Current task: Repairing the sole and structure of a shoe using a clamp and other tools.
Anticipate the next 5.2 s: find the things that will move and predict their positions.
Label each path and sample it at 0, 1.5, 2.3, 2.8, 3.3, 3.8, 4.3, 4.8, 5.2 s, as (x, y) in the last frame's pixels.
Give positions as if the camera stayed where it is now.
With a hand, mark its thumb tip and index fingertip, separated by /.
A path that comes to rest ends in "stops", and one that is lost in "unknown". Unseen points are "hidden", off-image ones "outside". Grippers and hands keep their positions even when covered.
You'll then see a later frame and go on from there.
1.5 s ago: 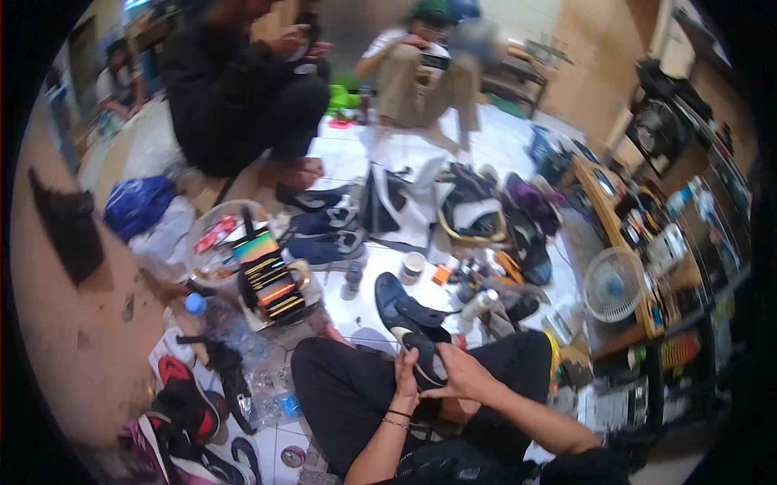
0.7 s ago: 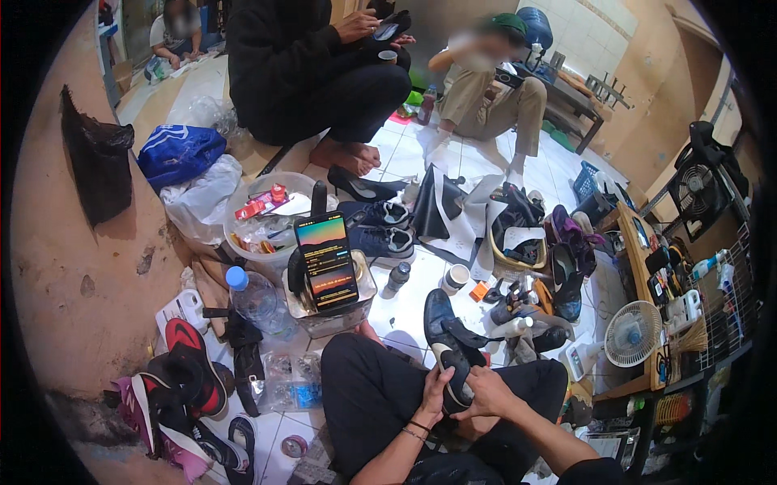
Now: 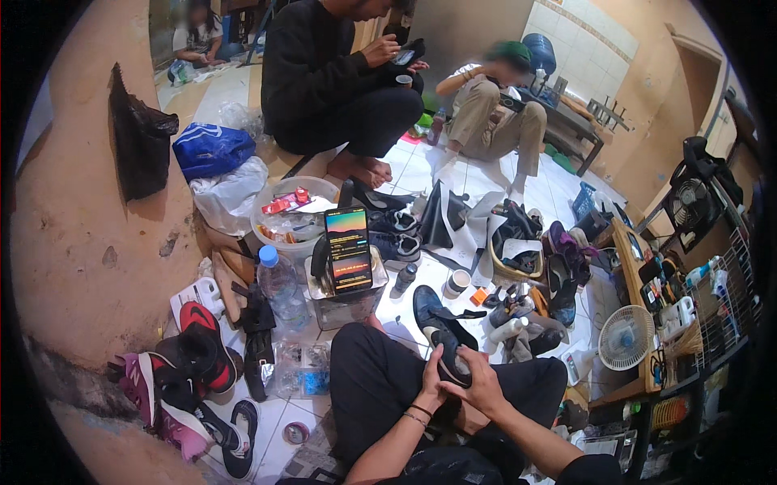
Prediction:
dark blue and black sneaker: (439, 331) (439, 332) (443, 339) (449, 344) (454, 337) (450, 340) (457, 335) (457, 335) (463, 339)
left hand: (434, 346)/(453, 348) (425, 349)/(457, 351) (441, 357)/(452, 360) (444, 362)/(455, 365) (454, 359)/(461, 355) (449, 356)/(459, 359) (455, 360)/(460, 353) (453, 360)/(455, 349) (461, 364)/(459, 350)
right hand: (439, 389)/(462, 350) (445, 393)/(457, 356) (450, 407)/(460, 371) (448, 412)/(461, 374) (449, 411)/(457, 366) (450, 408)/(455, 367) (458, 406)/(479, 361) (542, 433)/(547, 433) (533, 432)/(536, 443)

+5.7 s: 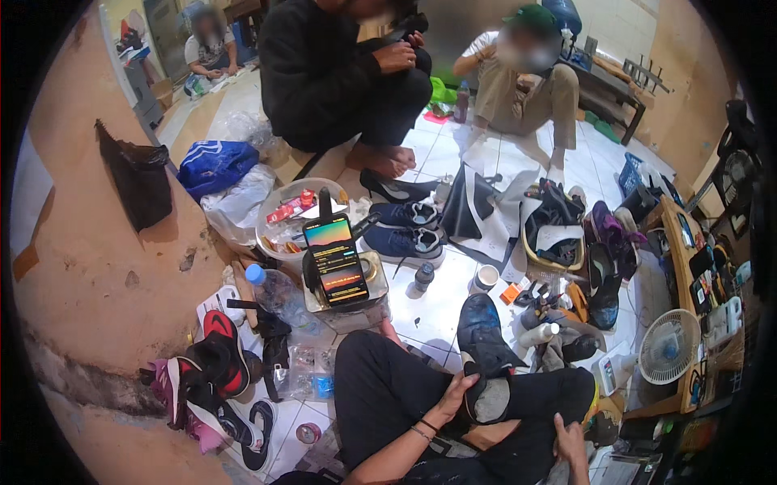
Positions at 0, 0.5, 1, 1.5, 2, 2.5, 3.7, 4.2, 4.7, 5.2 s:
dark blue and black sneaker: (484, 354) (455, 348) (455, 343) (444, 344) (445, 344) (443, 340) (449, 348) (456, 346) (458, 345) (449, 353)
black and orange bar clamp: hidden outside outside outside outside outside hidden (663, 407) (635, 375) (587, 404)
left hand: (471, 377)/(479, 371) (435, 354)/(458, 351) (440, 342)/(468, 343) (427, 339)/(458, 331) (428, 341)/(459, 328) (425, 339)/(459, 327) (425, 360)/(474, 347) (433, 362)/(477, 355) (435, 363)/(475, 354) (421, 361)/(472, 351)
right hand: (558, 415)/(557, 447) (567, 422)/(545, 453) (586, 448)/(558, 448) outside outside outside unknown

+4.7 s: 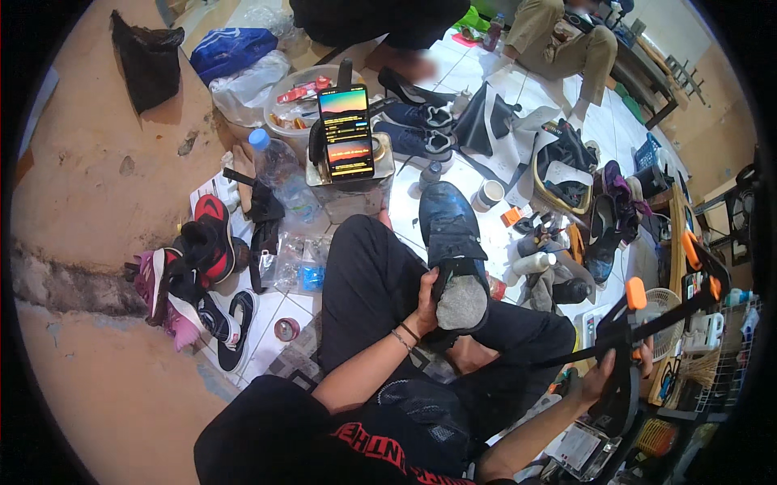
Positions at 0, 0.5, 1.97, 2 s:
dark blue and black sneaker: (454, 252) (445, 256) (540, 319) (539, 320)
black and orange bar clamp: (622, 333) (585, 342) (633, 412) (636, 412)
left hand: (428, 266)/(469, 267) (415, 258)/(469, 259) (542, 321)/(539, 319) (540, 322)/(538, 320)
right hand: (609, 355)/(637, 352) (567, 348)/(589, 343) (604, 421)/(642, 416) (599, 422)/(640, 417)

